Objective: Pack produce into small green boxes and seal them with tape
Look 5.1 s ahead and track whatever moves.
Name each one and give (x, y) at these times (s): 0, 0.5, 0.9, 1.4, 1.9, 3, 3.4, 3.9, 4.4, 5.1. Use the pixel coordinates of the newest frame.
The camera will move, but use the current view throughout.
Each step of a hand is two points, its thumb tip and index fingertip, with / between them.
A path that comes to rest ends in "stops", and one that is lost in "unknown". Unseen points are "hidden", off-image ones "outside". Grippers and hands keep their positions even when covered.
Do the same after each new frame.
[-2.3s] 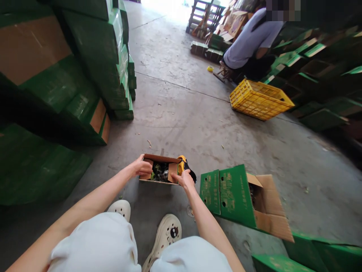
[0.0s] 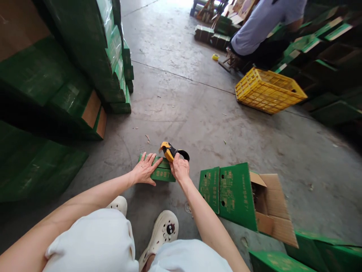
small green cardboard produce box: (157, 169) (154, 183) (152, 183) (151, 183) (152, 182) (147, 182) stops
yellow tape dispenser: (172, 153) (170, 165) (167, 168) (164, 167) (154, 176) (148, 179) (146, 180) (149, 183) (146, 182) (159, 185)
left hand: (156, 184)/(161, 158) (147, 193)/(158, 170) (148, 196)/(156, 173) (143, 192)/(151, 180) (144, 194)/(150, 181) (134, 170)/(135, 174) (134, 169)/(134, 174) (132, 168)/(132, 171) (132, 170)/(131, 173) (109, 161)/(108, 165)
right hand: (172, 162)/(176, 154) (169, 174)/(174, 166) (163, 183)/(170, 168) (163, 173)/(168, 172) (154, 176)/(161, 180) (149, 180)/(158, 182) (148, 182)/(157, 184) (150, 183)/(161, 187) (145, 181)/(158, 183) (160, 183)/(170, 188)

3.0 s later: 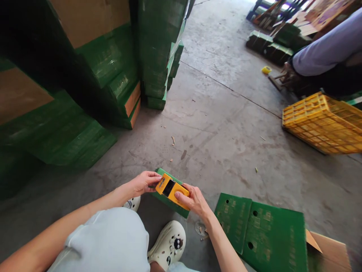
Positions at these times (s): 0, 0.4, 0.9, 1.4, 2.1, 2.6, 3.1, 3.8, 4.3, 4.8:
yellow tape dispenser: (173, 190) (170, 191) (173, 195) (171, 193) (184, 202) (177, 198) (177, 197) (177, 194) (177, 195) (179, 196)
left hand: (163, 177)/(161, 179) (162, 175)/(158, 178) (159, 173)/(157, 175) (158, 174)/(155, 176) (139, 159)/(136, 161) (135, 159)/(132, 161) (138, 161)/(135, 164) (150, 174)/(153, 173) unknown
right hand: (175, 192)/(182, 197) (173, 194)/(181, 199) (176, 196)/(184, 204) (171, 192)/(182, 199) (187, 201)/(195, 209) (179, 197)/(187, 205) (177, 195)/(185, 203) (177, 192)/(187, 202) (178, 194)/(188, 202) (183, 197)/(193, 205)

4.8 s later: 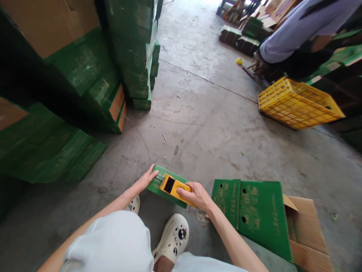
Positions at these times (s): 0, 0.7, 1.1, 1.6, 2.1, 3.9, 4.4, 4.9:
small green cardboard produce box: (169, 186) (173, 188) (173, 188) (177, 190) (170, 193) (164, 199) (167, 200) (169, 192)
yellow tape dispenser: (176, 189) (178, 189) (203, 203) (195, 200) (191, 209) (226, 237) (195, 210) (192, 208)
left hand: (156, 171)/(153, 164) (157, 197)/(164, 169) (157, 197)/(164, 170) (156, 195)/(170, 172) (168, 207)/(182, 185) (164, 217)/(180, 209) (163, 217)/(178, 203) (151, 197)/(164, 177)
right hand: (179, 189)/(189, 195) (177, 187)/(187, 194) (201, 198)/(215, 209) (194, 197)/(202, 203) (191, 206)/(198, 212) (231, 241)/(243, 249) (194, 208)/(196, 208) unknown

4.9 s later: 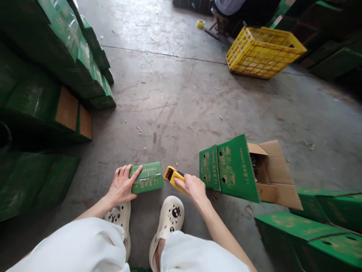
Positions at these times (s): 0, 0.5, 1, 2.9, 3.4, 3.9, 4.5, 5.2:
small green cardboard produce box: (141, 178) (136, 176) (140, 168) (141, 165) (139, 162) (135, 158) (129, 148) (133, 148)
yellow tape dispenser: (172, 185) (163, 185) (161, 180) (163, 184) (168, 189) (162, 183) (148, 172) (161, 194)
left hand: (134, 189)/(141, 166) (137, 183)/(138, 159) (140, 173)/(137, 157) (144, 185)/(142, 160) (136, 172)/(134, 148) (128, 162)/(128, 143) (127, 166)/(123, 141) (127, 168)/(127, 142)

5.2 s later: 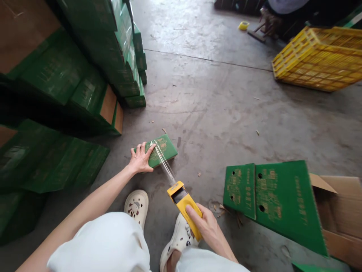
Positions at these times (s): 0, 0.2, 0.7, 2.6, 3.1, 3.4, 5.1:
small green cardboard produce box: (158, 151) (158, 152) (158, 151) (161, 160) (151, 145) (152, 143) (137, 153)
yellow tape dispenser: (185, 208) (183, 208) (175, 188) (190, 216) (166, 166) (162, 167) (176, 173)
left hand: (150, 170)/(154, 145) (150, 170)/(154, 146) (149, 169)/(153, 144) (153, 176)/(156, 150) (145, 145)/(144, 128) (151, 159)/(156, 137) (145, 159)/(136, 134)
right hand: (185, 205)/(188, 215) (185, 208)/(189, 218) (174, 184)/(177, 192) (190, 213)/(195, 223) (166, 164)/(168, 173) (162, 164)/(164, 172) (178, 166)/(177, 177)

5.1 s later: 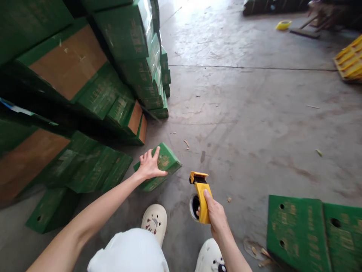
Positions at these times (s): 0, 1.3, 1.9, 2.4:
yellow tape dispenser: (200, 196) (193, 203) hidden hidden
small green cardboard produce box: (345, 238) (345, 238) (345, 238) outside
left hand: (165, 174)/(158, 147) (108, 218)/(109, 203) unknown
right hand: (202, 189)/(201, 201) (198, 195)/(195, 207) unknown

